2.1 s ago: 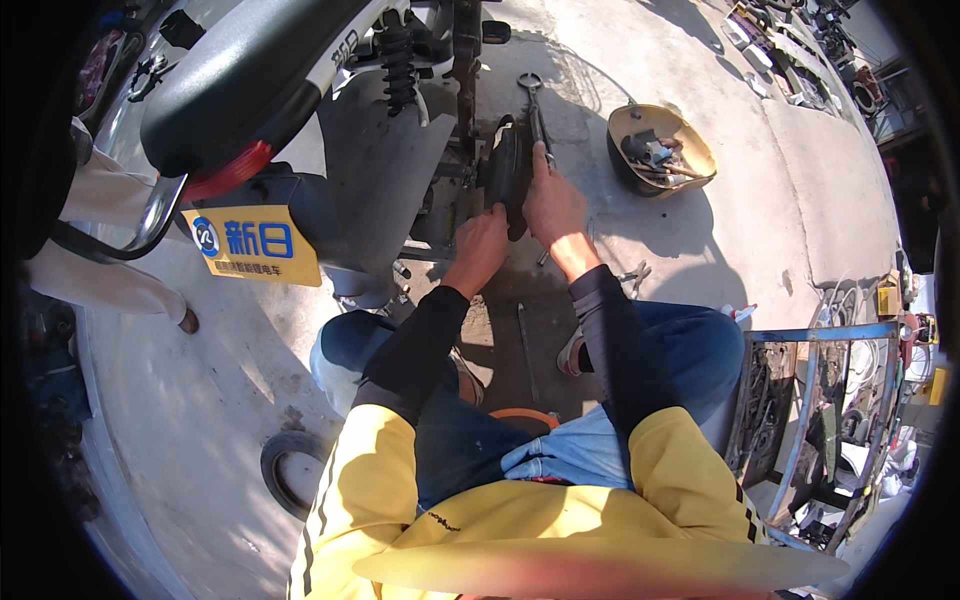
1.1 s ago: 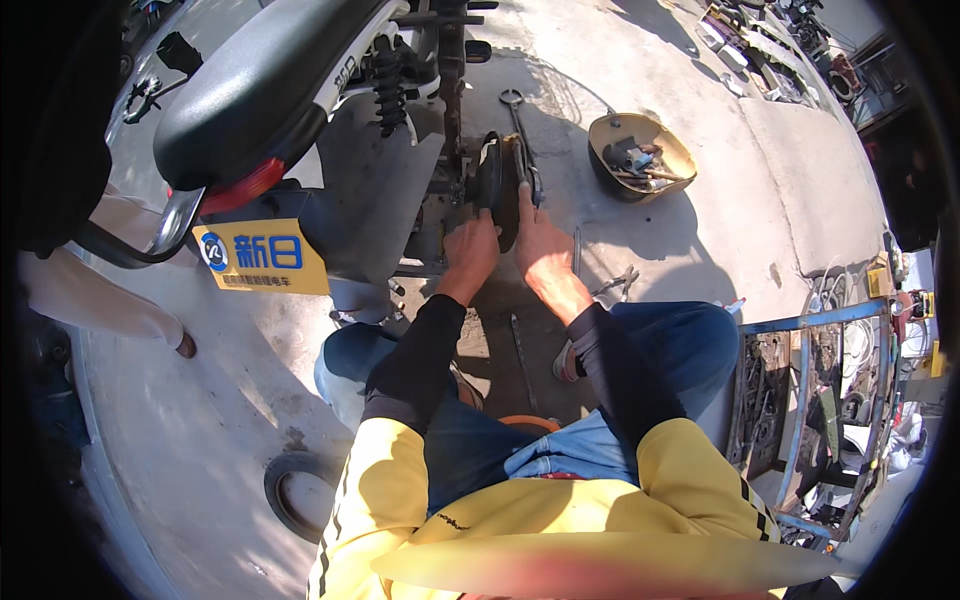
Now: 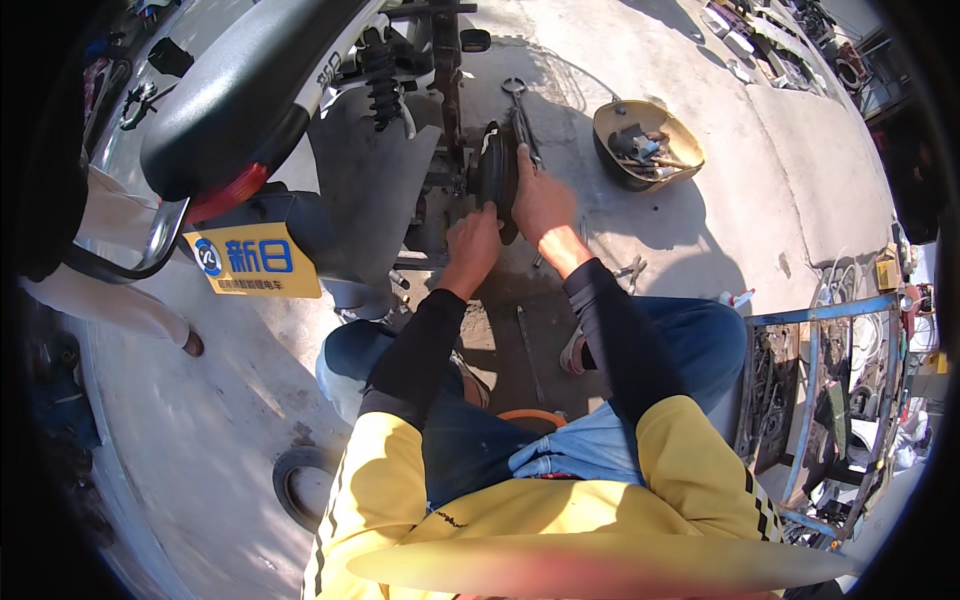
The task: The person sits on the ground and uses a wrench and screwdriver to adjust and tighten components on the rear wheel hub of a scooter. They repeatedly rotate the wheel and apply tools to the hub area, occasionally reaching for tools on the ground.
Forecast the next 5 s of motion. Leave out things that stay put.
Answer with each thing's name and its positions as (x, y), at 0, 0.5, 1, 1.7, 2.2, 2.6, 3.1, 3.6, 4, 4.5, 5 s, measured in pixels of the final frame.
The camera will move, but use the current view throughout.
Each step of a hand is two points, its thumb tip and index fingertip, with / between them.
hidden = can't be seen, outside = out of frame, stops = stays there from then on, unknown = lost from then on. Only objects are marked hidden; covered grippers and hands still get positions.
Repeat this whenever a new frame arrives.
wire brush: (519, 135) (549, 108) (524, 158) (518, 205) (523, 192) (522, 175) (523, 192) (520, 144) (522, 157) (601, 191) (601, 244)
left hand: (496, 226)/(488, 222) (497, 211)/(486, 207) (499, 224)/(489, 221) (491, 232)/(485, 228) (501, 220)/(490, 215) (495, 233)/(488, 229) (495, 237)/(484, 234) (485, 245)/(483, 240) (482, 244)/(481, 241) (509, 222)/(488, 196) (532, 175)/(504, 143)
right hand: (525, 191)/(526, 144) (552, 151)/(561, 115) (525, 221)/(532, 174) (519, 257)/(528, 209) (527, 250)/(534, 203) (512, 240)/(532, 190) (523, 257)/(532, 211) (523, 202)/(526, 161) (525, 216)/(529, 170) (594, 207)/(601, 196) (604, 259)/(612, 246)

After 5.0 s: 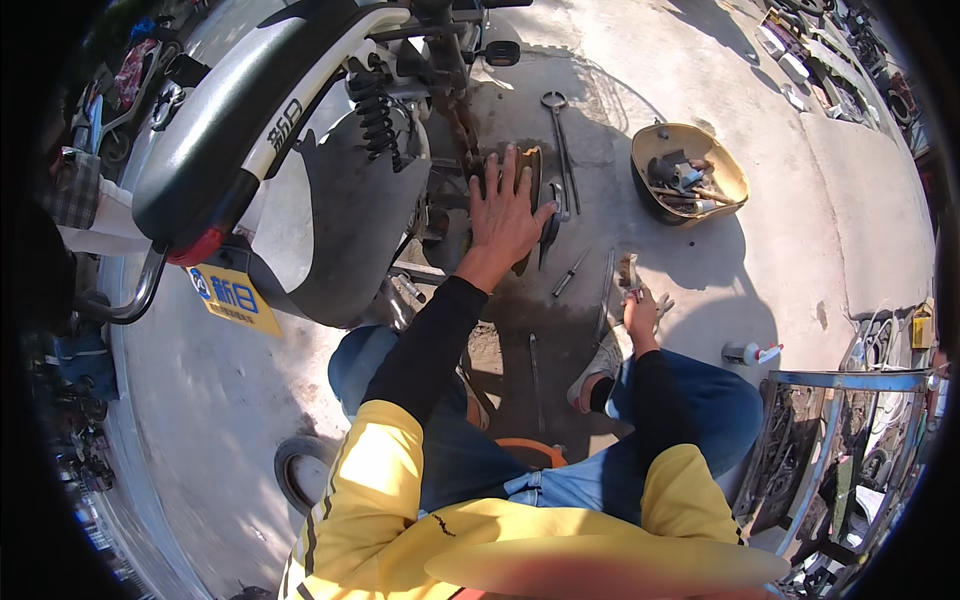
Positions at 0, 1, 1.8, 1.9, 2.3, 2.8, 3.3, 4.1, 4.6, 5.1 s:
wire brush: (629, 279) (655, 295) stops
flat steel tire lever: (606, 291) (606, 291) (608, 288) (609, 287) (612, 286) (614, 286) (558, 257) (564, 264) (567, 253) (561, 252)
left hand: (551, 206)/(525, 169) (507, 236)/(516, 195) (511, 200)/(491, 176) (511, 192)/(489, 173) (513, 188)/(491, 181) (502, 211)/(493, 191) (489, 233)/(486, 226) (491, 234)/(480, 233) (495, 236)/(484, 227) (493, 260)/(486, 246)
right hand: (631, 295)/(641, 281) (552, 284)/(567, 285) (606, 306)/(618, 300) (590, 311)/(600, 304) (586, 311)/(597, 303) (595, 303)/(601, 307) (532, 294)/(537, 266) (530, 308)/(533, 274) (525, 290)/(529, 258) (520, 296)/(528, 262)

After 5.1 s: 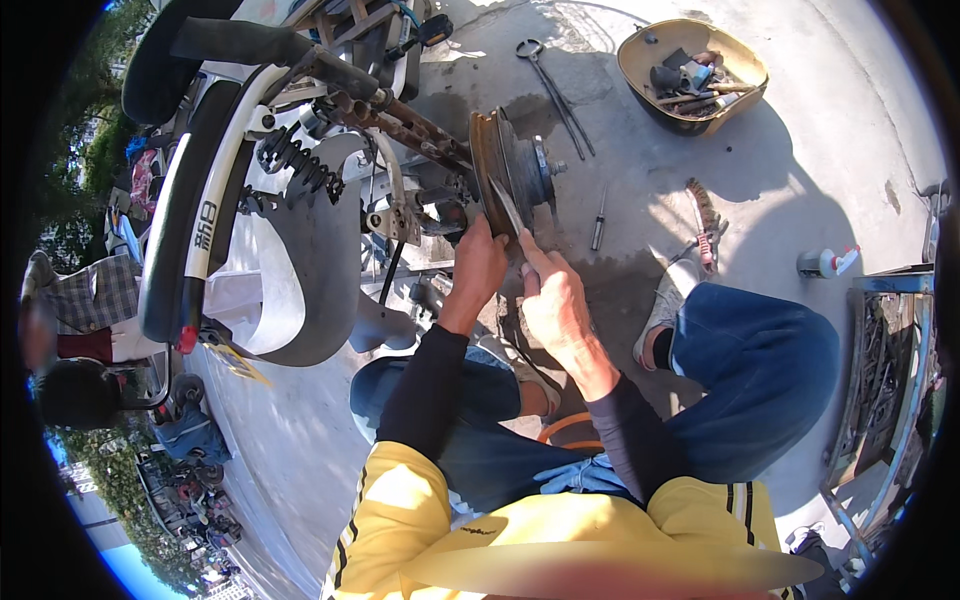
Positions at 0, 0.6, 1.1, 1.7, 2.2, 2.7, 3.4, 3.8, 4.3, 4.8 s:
flat steel tire lever: (516, 222) (512, 227) (504, 187) (503, 178) (585, 272) (573, 273) (511, 225) (503, 229) (505, 191) (517, 230)
left hand: (502, 237)/(491, 224) (509, 238)/(499, 223) (520, 243)/(510, 229) (527, 250)/(516, 228) (496, 195)/(471, 196) (479, 173)/(476, 180) (489, 213)/(486, 210) stops
right hand: (528, 270)/(526, 231) (523, 274)/(522, 237) (511, 237)/(514, 202) (504, 226)/(506, 192) (591, 277)/(582, 254) (572, 286)/(578, 273) (521, 259)/(516, 225) (515, 260)/(508, 226) (516, 224)/(511, 196) (526, 263)/(521, 234)

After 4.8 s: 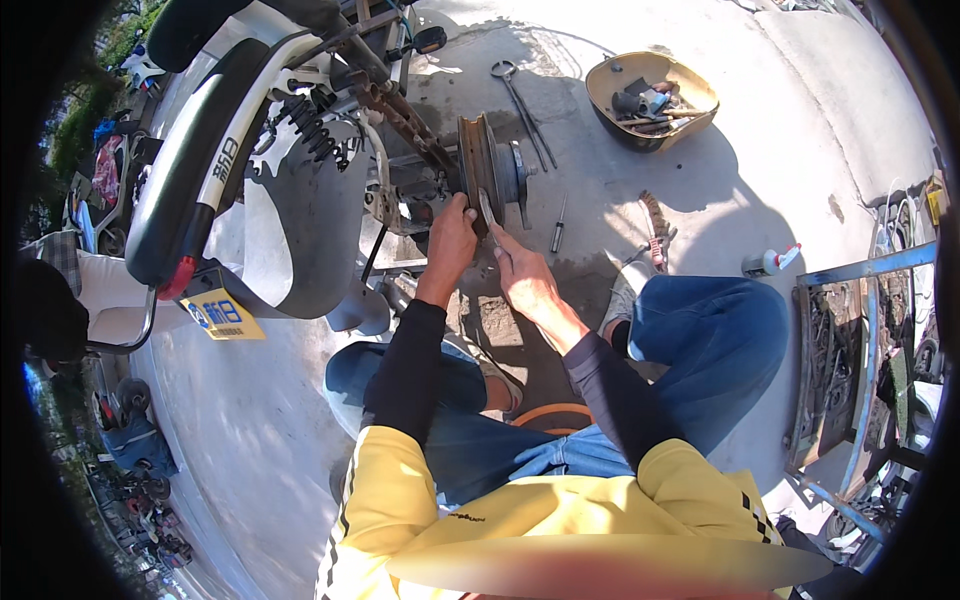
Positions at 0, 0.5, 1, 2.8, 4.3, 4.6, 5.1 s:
wire brush: (657, 228) (657, 228) (657, 228) (646, 199) (466, 133) (484, 152) (466, 117)
flat steel tire lever: (492, 223) (586, 284) (596, 301) (573, 266) stops
left hand: (470, 211)/(465, 208) (471, 175)/(452, 167) (469, 159)/(454, 177) (472, 158)/(472, 178) (487, 238)/(483, 235) (494, 218)/(485, 220) (493, 235)/(487, 233)
right hand: (500, 253)/(496, 228) (559, 274)/(565, 267) (575, 293)/(582, 292) (639, 227)/(644, 224) (498, 185)/(492, 139) (511, 216)/(512, 162) (501, 172)/(494, 125)

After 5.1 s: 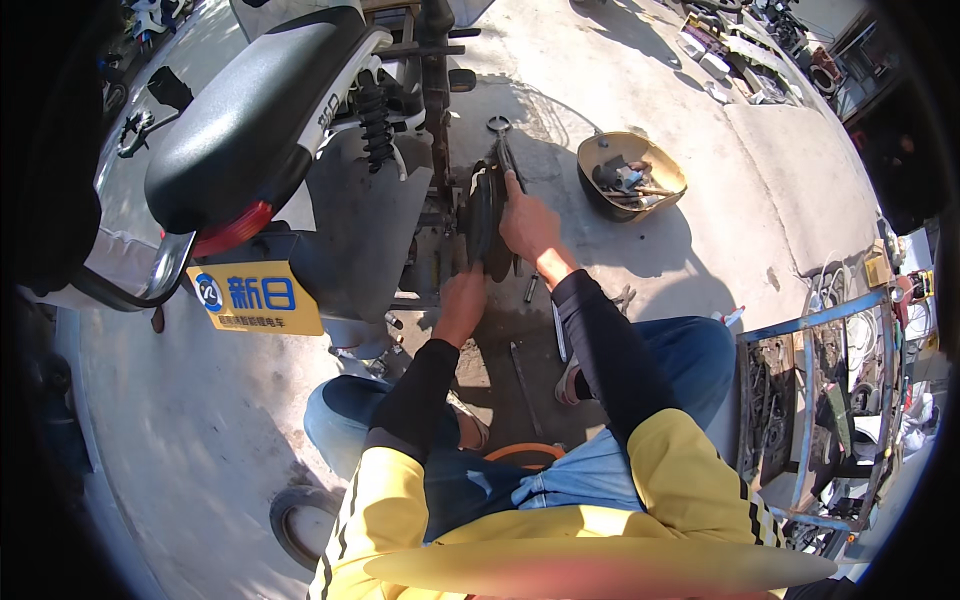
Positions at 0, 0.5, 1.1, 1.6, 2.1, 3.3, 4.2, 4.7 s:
rusty wheel rim: (487, 219) (484, 217) (491, 210) (482, 211) (491, 206) (495, 216) (496, 206) (496, 194)
wire brush: (504, 162) (506, 184) (507, 234) (505, 198) (511, 183) (508, 251) (534, 328) (547, 329)
left hand: (484, 277)/(478, 274) (476, 281)/(468, 279) (479, 273)/(471, 270) (470, 285)/(466, 278) (488, 269)/(476, 264) (476, 265)/(473, 261) (515, 259)/(500, 219) (527, 224)/(498, 191)
right hand: (511, 219)/(513, 175) (505, 242)/(513, 198) (502, 294)/(515, 250) (504, 259)/(513, 215) (501, 246)/(517, 199) (509, 313)/(515, 269) (538, 364)/(547, 334) (546, 363)/(556, 338)

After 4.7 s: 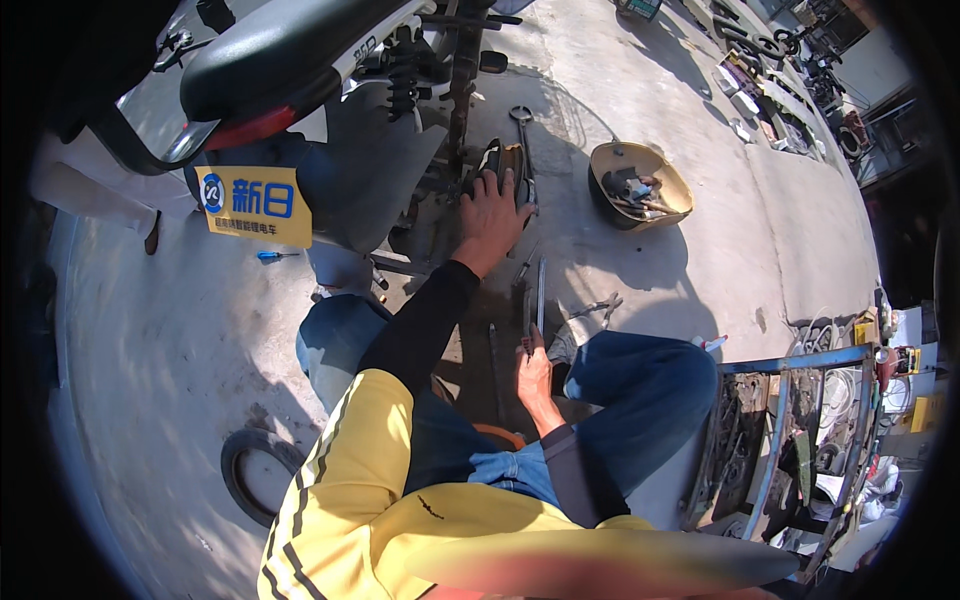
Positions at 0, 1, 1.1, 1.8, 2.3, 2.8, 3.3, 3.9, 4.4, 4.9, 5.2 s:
rusty wheel rim: (504, 174) (503, 176) (491, 181) (501, 194) (500, 197) (498, 193) (498, 187) (492, 184) stops
wire brush: (528, 315) (551, 297) (558, 284) (582, 292) stops
screwdriver: (523, 270) (523, 270) (523, 270) (531, 264) (547, 263) (539, 236) (521, 201) (523, 195) (520, 217) stops
left hand: (528, 208)/(506, 172) (519, 183)/(497, 160) (505, 184)/(487, 165) (481, 209)/(470, 208) (478, 211)/(471, 205) (484, 222)/(471, 213) (481, 228)/(469, 221) (476, 235)/(464, 226) (474, 237)/(462, 228) stops
right hand: (521, 348)/(536, 326) (533, 322)/(553, 310) (545, 305)/(559, 296) (507, 286)/(523, 275) (535, 270)/(539, 267) (532, 270)/(542, 247) (501, 240)/(514, 214) (501, 235)/(514, 206) (497, 262)/(508, 236) (508, 239)/(514, 223) (509, 231)/(514, 216)

